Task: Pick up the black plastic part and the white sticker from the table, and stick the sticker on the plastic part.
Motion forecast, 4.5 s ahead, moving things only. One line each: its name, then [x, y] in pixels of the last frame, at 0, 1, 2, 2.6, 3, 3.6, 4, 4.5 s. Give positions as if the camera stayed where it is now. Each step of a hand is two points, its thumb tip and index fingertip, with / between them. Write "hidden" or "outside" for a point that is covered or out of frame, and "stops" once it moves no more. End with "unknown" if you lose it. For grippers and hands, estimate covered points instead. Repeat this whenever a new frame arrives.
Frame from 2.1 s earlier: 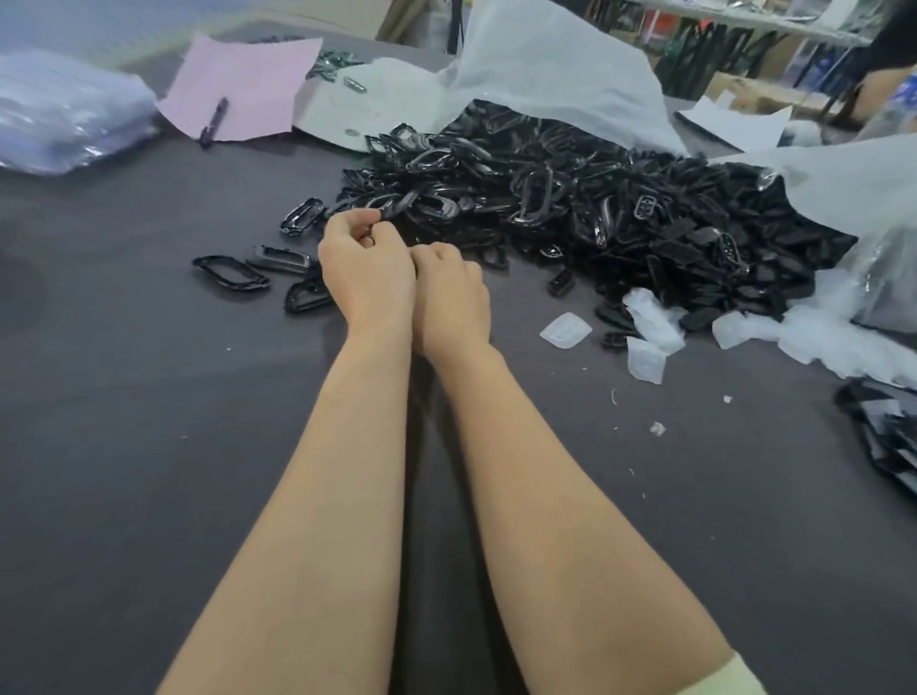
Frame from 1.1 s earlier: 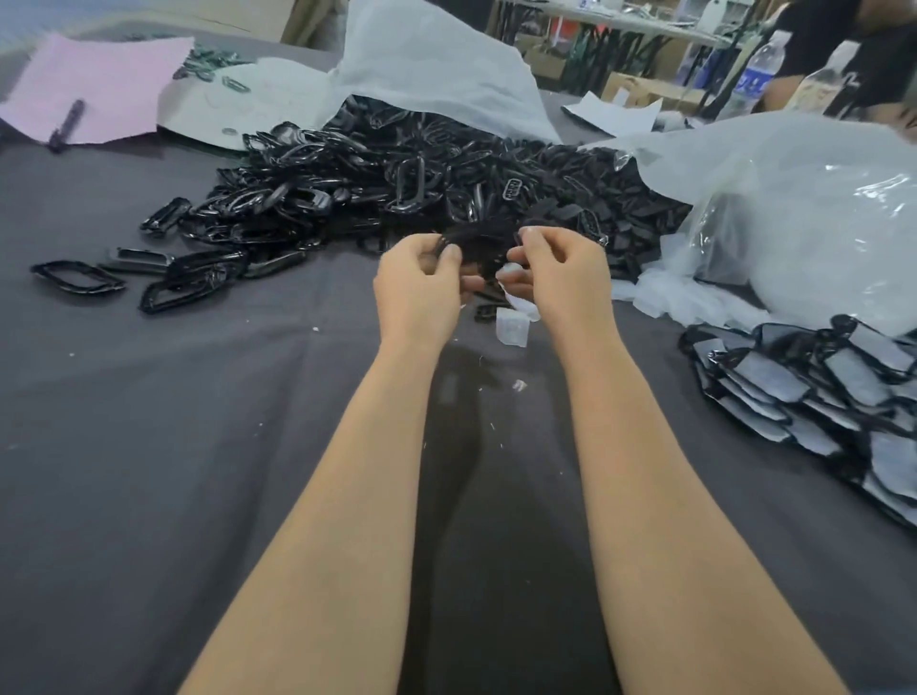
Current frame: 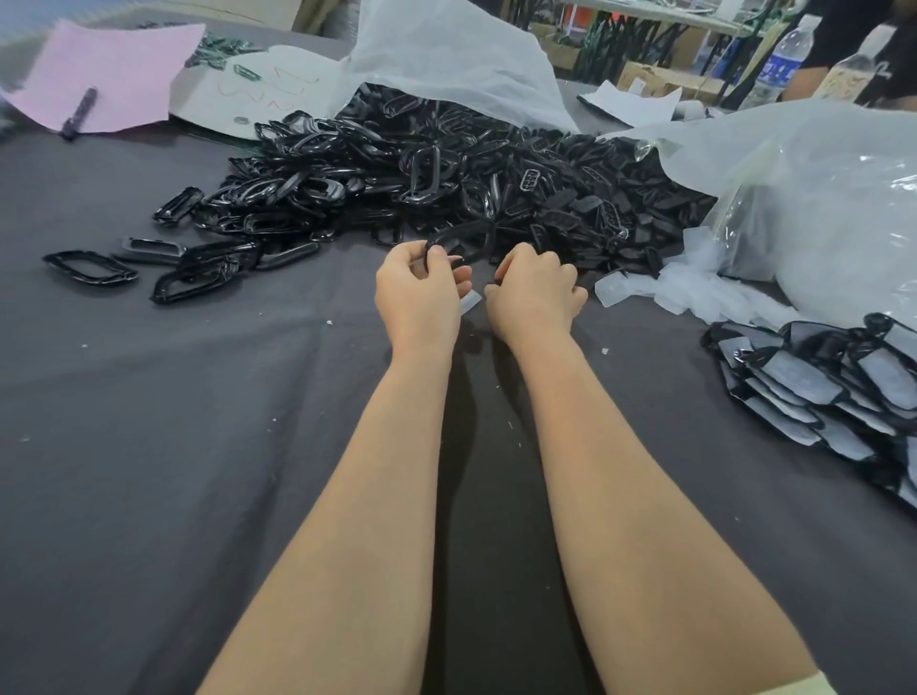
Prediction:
black plastic buckle frame: [454, 244] [512, 254] [508, 252] [512, 264] [515, 263] [452, 230] [483, 244] [507, 251]
white translucent sticker: [530, 322] [530, 322] [530, 322] [530, 322] [530, 322] [534, 284] [558, 245] [531, 259]
small black plastic insert: hidden [526, 263] [520, 258] [520, 266] [521, 267] [458, 231] [490, 245] hidden
left hand: [428, 248]/[438, 244] [500, 250]/[506, 250] [500, 253]/[505, 245] [505, 264]/[514, 265] [498, 258]/[507, 259] [432, 239]/[439, 239] [458, 248]/[463, 245] [494, 252]/[500, 246]
right hand: [501, 278]/[509, 264] [530, 254]/[548, 241] [539, 265]/[534, 261] [538, 266]/[545, 261] [541, 259]/[548, 257] [528, 293]/[537, 287] [558, 249]/[557, 241] [546, 251]/[549, 248]

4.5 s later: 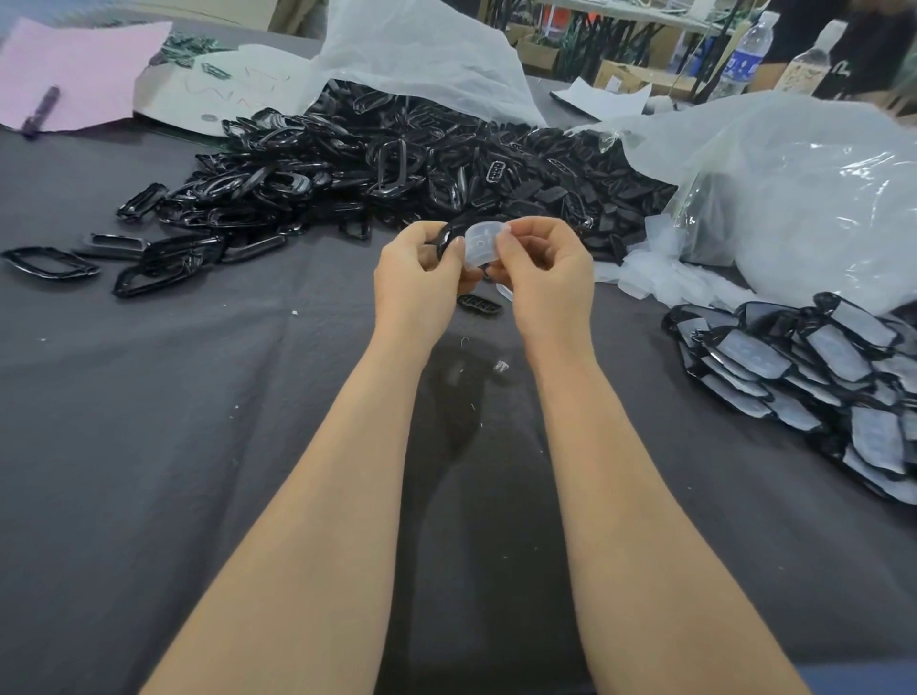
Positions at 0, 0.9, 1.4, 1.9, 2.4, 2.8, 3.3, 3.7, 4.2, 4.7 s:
black plastic buckle frame: [467, 239] [496, 248] [499, 251] [493, 253] [484, 255] [486, 258] [473, 263] [480, 257] [486, 258] [491, 263]
white translucent sticker: [483, 244] [498, 249] [499, 252] [494, 253] [484, 255] [487, 258] [473, 263] [480, 257] [486, 258] [491, 263]
left hand: [454, 241]/[460, 235] [467, 254]/[479, 241] [470, 257]/[484, 245] [483, 252]/[482, 254] [475, 258]/[474, 254] [477, 259]/[476, 255] [471, 263]/[473, 261] [471, 271]/[474, 251] stops
right hand: [504, 238]/[505, 235] [518, 242]/[518, 235] [521, 244]/[521, 239] [513, 247]/[515, 242] [498, 254]/[504, 245] [505, 252]/[506, 247] [485, 265]/[494, 248] [492, 264]/[499, 244] [508, 261]/[505, 248] [512, 253]/[514, 249]

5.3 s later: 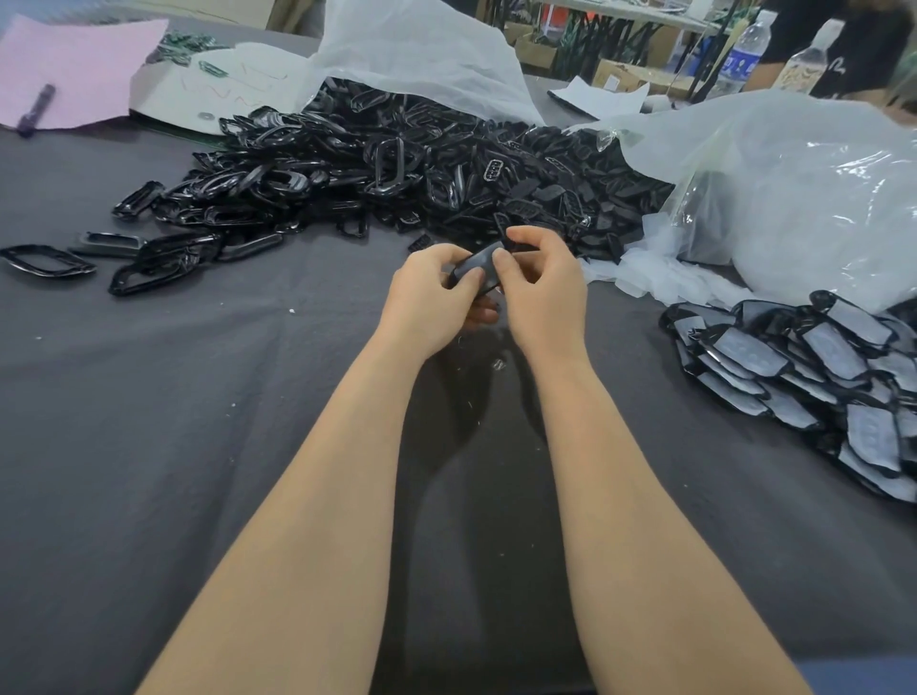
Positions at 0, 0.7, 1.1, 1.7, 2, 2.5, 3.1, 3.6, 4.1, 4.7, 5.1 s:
black plastic buckle frame: [476, 267] [472, 246] [468, 246] [484, 253] [481, 261] [481, 267] [472, 264] [469, 258] [459, 246] [476, 247] [475, 254]
white translucent sticker: [477, 267] [473, 246] [470, 243] [484, 255] [481, 261] [481, 267] [472, 264] [469, 258] [460, 243] [476, 247] [475, 254]
left hand: [475, 271]/[486, 266] [470, 247]/[473, 251] [462, 243]/[470, 242] [475, 258]/[484, 247] [476, 261]/[493, 250] [478, 265]/[493, 255] [470, 255]/[474, 256] [469, 254]/[470, 263] [461, 237]/[462, 245] [466, 252]/[478, 243] [475, 251]/[492, 248]
right hand: [500, 250]/[504, 235] [491, 245]/[501, 240] [492, 240]/[486, 234] [503, 244]/[507, 251] [500, 251]/[499, 250] [505, 254]/[498, 258] [506, 248]/[496, 243] [489, 257]/[488, 249] [476, 243]/[475, 244] [494, 244]/[488, 250] [495, 245]/[508, 251]

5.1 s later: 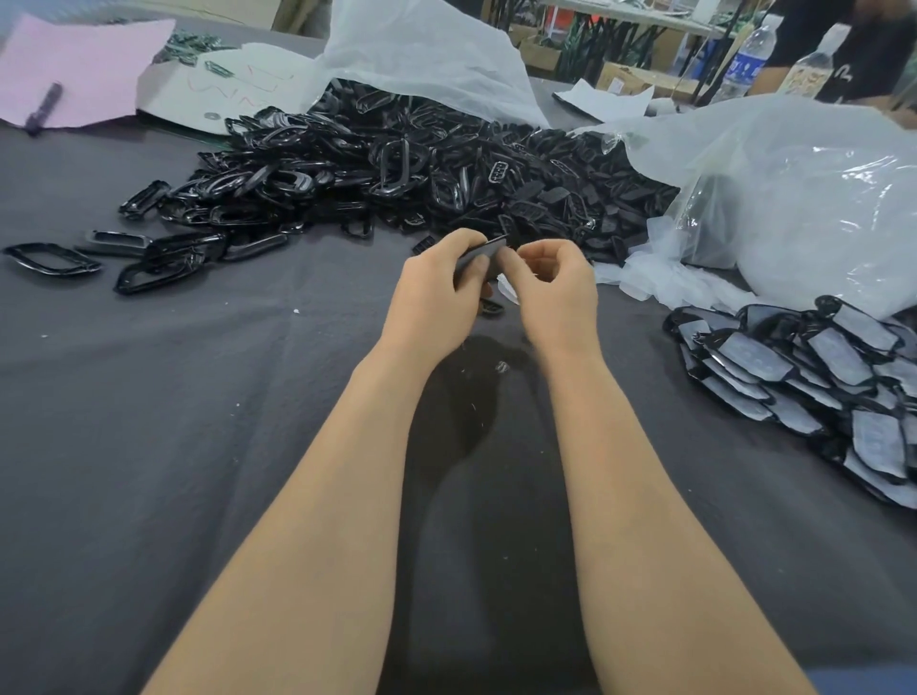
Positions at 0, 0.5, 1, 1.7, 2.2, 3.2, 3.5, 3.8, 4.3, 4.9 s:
left hand: [479, 252]/[496, 249] [475, 249]/[483, 258] [476, 249]/[488, 262] [478, 253]/[474, 254] [474, 259]/[480, 258] [464, 259]/[467, 263] [475, 267]/[472, 250] [470, 263]/[467, 247] [459, 271]/[466, 246] [471, 263]/[474, 255]
right hand: [500, 246]/[513, 253] [496, 253]/[490, 258] [493, 249]/[491, 253] [495, 258]/[491, 255] [499, 256]/[504, 248] [496, 265]/[493, 254] [503, 260]/[502, 250] [495, 264]/[502, 245] [495, 269]/[499, 247] [499, 268]/[502, 256]

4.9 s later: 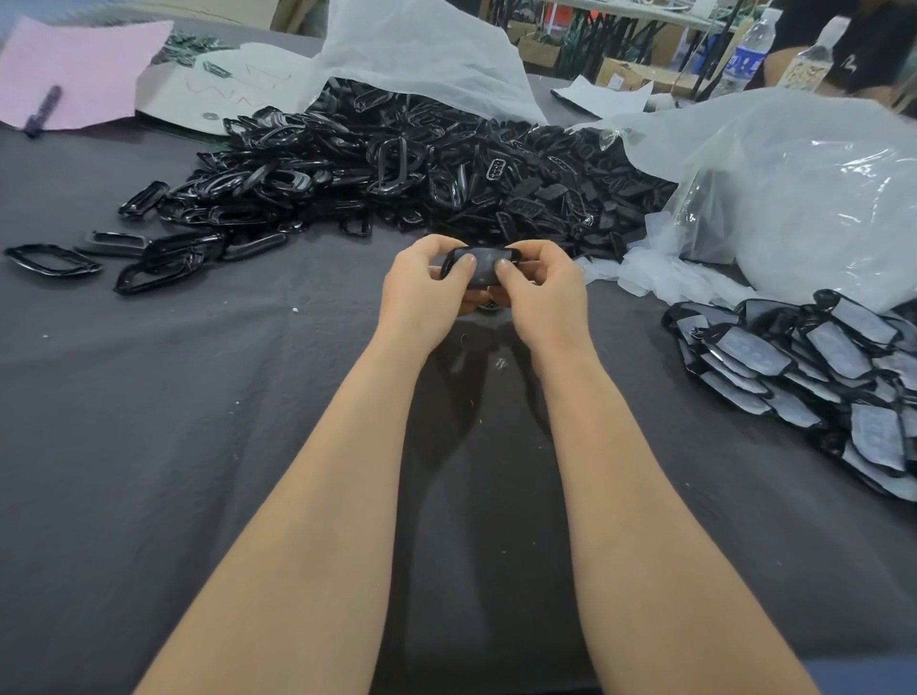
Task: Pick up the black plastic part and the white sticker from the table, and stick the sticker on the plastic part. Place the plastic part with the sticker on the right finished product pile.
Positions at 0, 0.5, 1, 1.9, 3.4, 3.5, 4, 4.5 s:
black plastic buckle frame: [480, 267] [483, 269] [482, 271] [481, 267] [765, 345] [764, 348] [757, 344] hidden
white translucent sticker: [481, 267] [483, 269] [482, 271] [481, 267] [765, 345] [764, 348] [760, 350] hidden
left hand: [469, 261]/[473, 254] [464, 260]/[475, 257] [460, 262]/[473, 259] [470, 261]/[472, 255] [759, 329]/[740, 307] [757, 334]/[735, 311] [751, 315]/[723, 289] [394, 202]/[402, 187]
right hand: [497, 265]/[500, 254] [503, 258]/[498, 252] [495, 259]/[498, 254] [487, 265]/[500, 250] [806, 340]/[810, 349] [812, 343]/[823, 349] [810, 339]/[836, 325] [417, 242]/[415, 237]

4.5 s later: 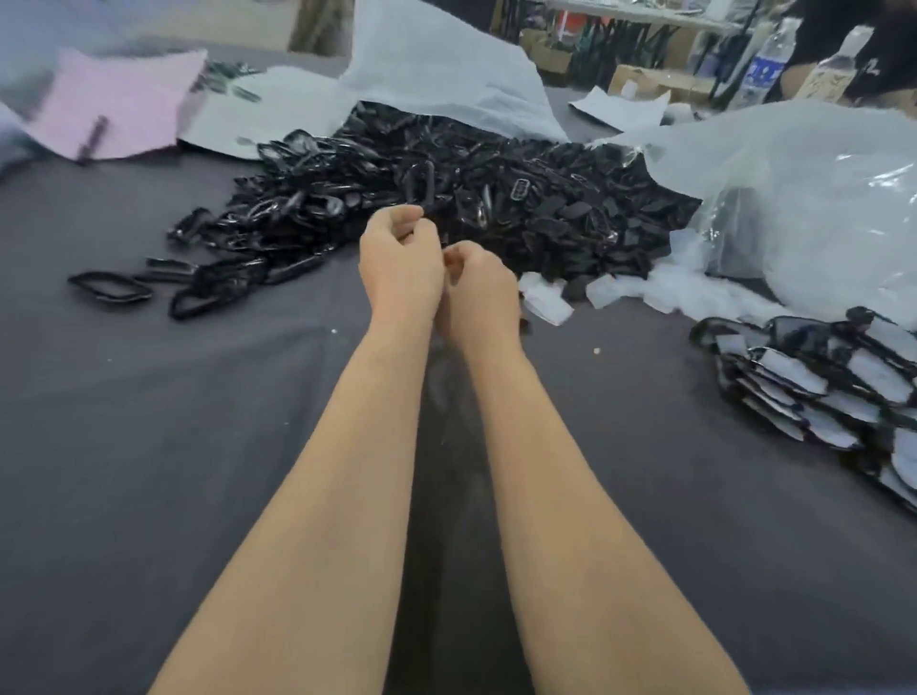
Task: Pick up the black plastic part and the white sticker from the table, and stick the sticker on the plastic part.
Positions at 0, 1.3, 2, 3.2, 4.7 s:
black plastic buckle frame: hidden [483, 279] [441, 265] [488, 268] [493, 281]
small black plastic insert: [493, 318] [493, 318] [505, 267] [494, 272] [496, 283]
left hand: [416, 226]/[424, 211] [441, 261]/[451, 275] [422, 265]/[424, 263] [481, 273]/[485, 264] [473, 278]/[483, 280]
right hand: [439, 263]/[436, 258] [499, 286]/[482, 266] [515, 276]/[506, 273] [505, 271]/[508, 260] [513, 277]/[523, 277]

